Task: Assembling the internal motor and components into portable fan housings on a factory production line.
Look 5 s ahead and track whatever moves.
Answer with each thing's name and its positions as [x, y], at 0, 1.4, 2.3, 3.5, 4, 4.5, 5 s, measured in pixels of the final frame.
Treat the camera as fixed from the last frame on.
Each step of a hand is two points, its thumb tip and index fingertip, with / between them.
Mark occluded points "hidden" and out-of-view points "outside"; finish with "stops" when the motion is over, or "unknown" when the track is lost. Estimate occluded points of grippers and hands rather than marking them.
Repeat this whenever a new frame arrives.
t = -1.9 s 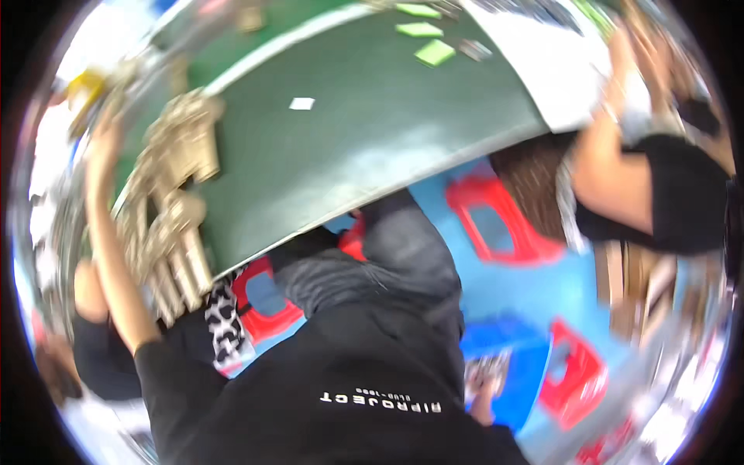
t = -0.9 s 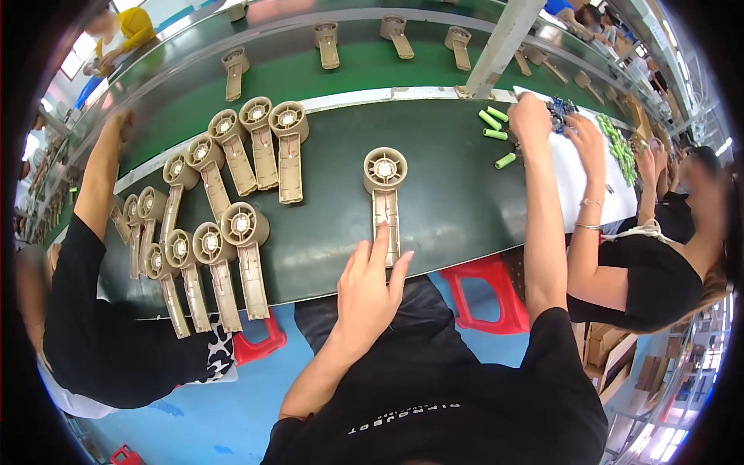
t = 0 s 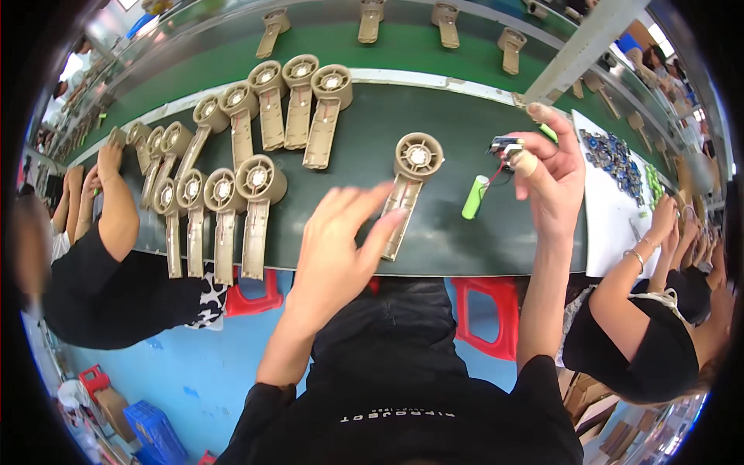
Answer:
beige fan housing: [409, 184] [409, 184] [409, 184] [393, 161] [226, 32] [188, 57] [188, 57]
beige fan housing: hidden hidden hidden [201, 45] [201, 45] [201, 50] [153, 58]
green battery with wired circuit board: [486, 180] [395, 190] [401, 193] [384, 179] [210, 31] [171, 82] [171, 82]
left hand: [396, 220]/[393, 191] [386, 201]/[394, 174] [394, 204]/[399, 177] [398, 190]/[382, 148] [239, 42]/[227, 39] [206, 64]/[190, 74] [148, 76]/[145, 84]
right hand: [516, 153]/[529, 107] [412, 194]/[406, 190] [418, 191]/[415, 182] [451, 186]/[471, 154] [433, 196]/[446, 167] [437, 198]/[446, 172] [422, 198]/[431, 172]

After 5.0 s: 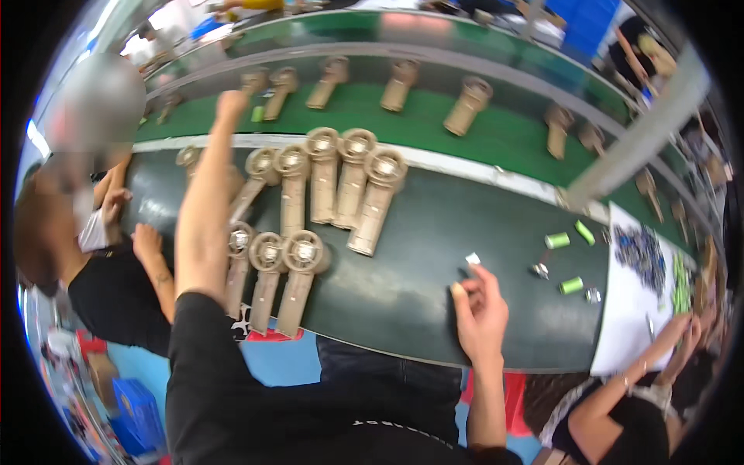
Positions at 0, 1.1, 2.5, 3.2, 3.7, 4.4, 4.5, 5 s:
beige fan housing: [252, 84] [447, 264] [447, 264] [447, 264] [447, 264] [447, 264] [447, 264] [310, 96]
green battery with wired circuit board: [552, 249] [509, 298] [444, 271] [438, 270] [436, 274] [434, 272] [432, 269] [296, 90]
left hand: [245, 97]/[241, 103] [439, 296]/[448, 273] [437, 278]/[435, 273] [433, 282]/[444, 253] [434, 283]/[447, 256] [439, 283]/[447, 250] [441, 291]/[443, 248] [308, 104]/[296, 83]
right hand: [458, 289]/[471, 268] [543, 290]/[552, 256] [456, 278]/[452, 264] [452, 274]/[451, 270] [454, 274]/[452, 268] [458, 268]/[456, 259] [464, 267]/[464, 253] [474, 275]/[483, 249]

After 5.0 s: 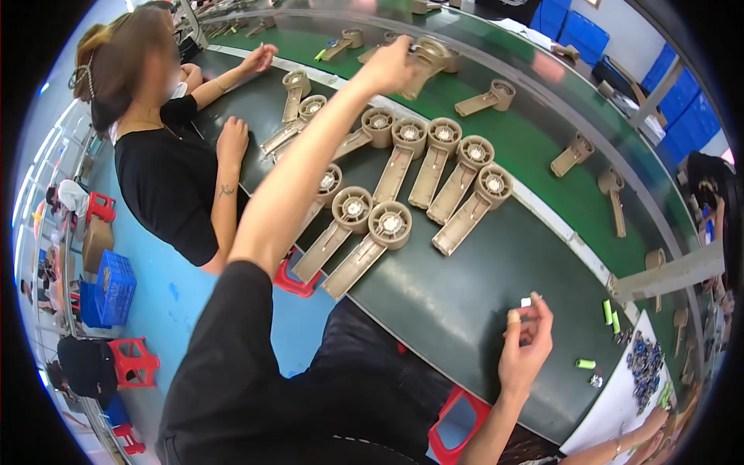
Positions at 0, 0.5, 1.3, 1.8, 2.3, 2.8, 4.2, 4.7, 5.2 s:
beige fan housing: [424, 64] [395, 60] stops
beige fan housing: [381, 45] [381, 45] [420, 64] [500, 295] [506, 306] stops
green battery with wired circuit board: [412, 51] [368, 65] stops
green battery with wired circuit board: hidden hidden [618, 318] [613, 329] [583, 360] [546, 382] [471, 286] [486, 303] [486, 304]
left hand: [414, 70]/[409, 44] [389, 46]/[380, 41] [345, 65]/[346, 63] [453, 319]/[447, 316] [461, 321]/[461, 318] [514, 367]/[537, 353] [473, 302]/[488, 296] [474, 309]/[492, 293] [474, 311]/[492, 294]
right hand: [515, 315]/[533, 294] [516, 318]/[528, 303] [578, 329]/[589, 322] [626, 342]/[638, 336] [576, 372]/[595, 367] [571, 380]/[589, 354] [493, 312]/[494, 303] [492, 311]/[498, 304] [498, 312]/[500, 305]

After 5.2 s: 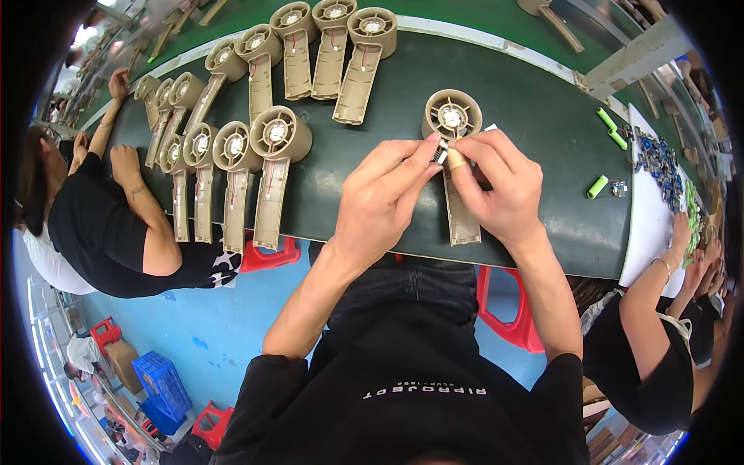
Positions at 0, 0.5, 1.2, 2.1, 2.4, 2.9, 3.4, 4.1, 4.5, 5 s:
beige fan housing: [457, 149] [457, 149] outside [168, 21] stops
beige fan housing: outside outside outside outside outside [87, 85] [159, 81] [394, 177] [356, 181] [351, 174]
beige fan housing: outside outside outside outside [167, 3] [125, 94] [246, 105] [324, 181] [306, 182] [306, 182]
green battery with wired circuit board: [439, 155] [440, 143] outside [159, 46] stops
left hand: [430, 171]/[437, 139] [435, 164]/[443, 131] outside [190, 19]/[187, 30] [190, 20]/[183, 32] [165, 114]/[153, 125] [234, 173]/[217, 156] [344, 259]/[305, 230] [225, 3]/[215, 18] [220, 1]/[212, 3]
right hand: [460, 158]/[457, 148] [461, 147]/[458, 137] [492, 144]/[498, 116] [503, 160]/[512, 154] [500, 150]/[504, 137] [485, 149]/[489, 125] [393, 140]/[372, 129] [389, 186]/[402, 229] [365, 188]/[400, 222] [353, 201]/[389, 218]

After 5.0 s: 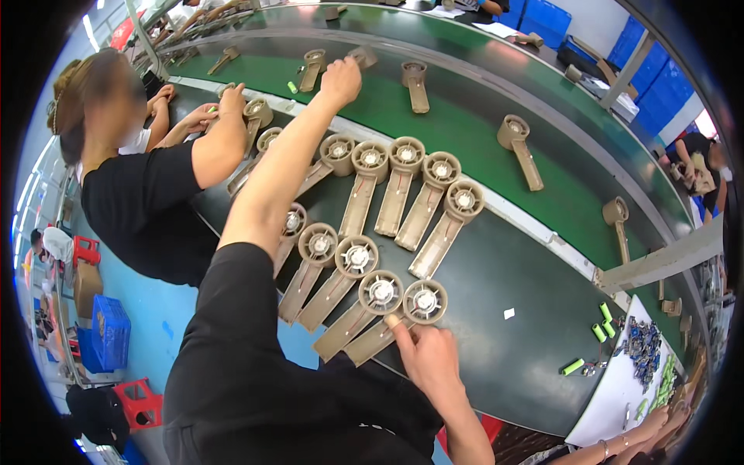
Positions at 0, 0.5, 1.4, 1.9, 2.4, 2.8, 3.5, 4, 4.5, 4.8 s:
beige fan housing: [359, 58] [499, 313] [498, 347] [498, 347] [498, 347] [498, 347] [498, 347] [498, 347] [510, 315] [390, 69]
green battery with wired circuit board: hidden [614, 323] [626, 331] [489, 360] [478, 350] [472, 344] [477, 347] [484, 351] [481, 322] [379, 68]
left hand: [354, 72]/[346, 68] [440, 359]/[476, 333] [486, 357]/[496, 344] [482, 355]/[505, 335] [477, 364]/[480, 356] [466, 351]/[480, 332] [466, 355]/[482, 334] [470, 356]/[490, 338] [466, 315]/[479, 288] [382, 78]/[375, 69]
right hand: [392, 323]/[409, 342] [539, 350]/[535, 353] [630, 333]/[636, 323] [519, 364]/[525, 347] [492, 364]/[495, 349] [488, 353]/[490, 347] [486, 348]/[489, 346] [492, 351]/[494, 346] [521, 354]/[542, 339] [504, 340]/[522, 321]

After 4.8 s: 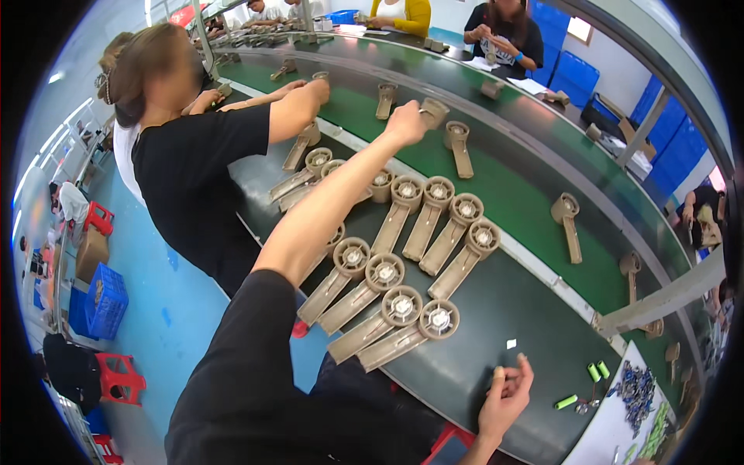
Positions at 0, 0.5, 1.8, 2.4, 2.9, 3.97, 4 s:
beige fan housing: [430, 115] [403, 120] stops
beige fan housing: [385, 99] [385, 95] [499, 361] stops
green battery with wired circuit board: [421, 113] [381, 132] stops
green battery with wired circuit board: [604, 371] [604, 371] [610, 379] [470, 382] hidden [479, 355] [480, 355]
left hand: [421, 121]/[415, 113] [386, 100]/[368, 103] [460, 370]/[460, 356] [482, 370]/[492, 364] [484, 372]/[479, 363] [474, 365]/[487, 348] [474, 365]/[487, 348]
right hand: [502, 372]/[520, 356] [500, 378]/[515, 369] [612, 391]/[623, 384] [485, 392]/[504, 364] [501, 369]/[504, 356] [494, 364]/[497, 358] [493, 364]/[497, 359]

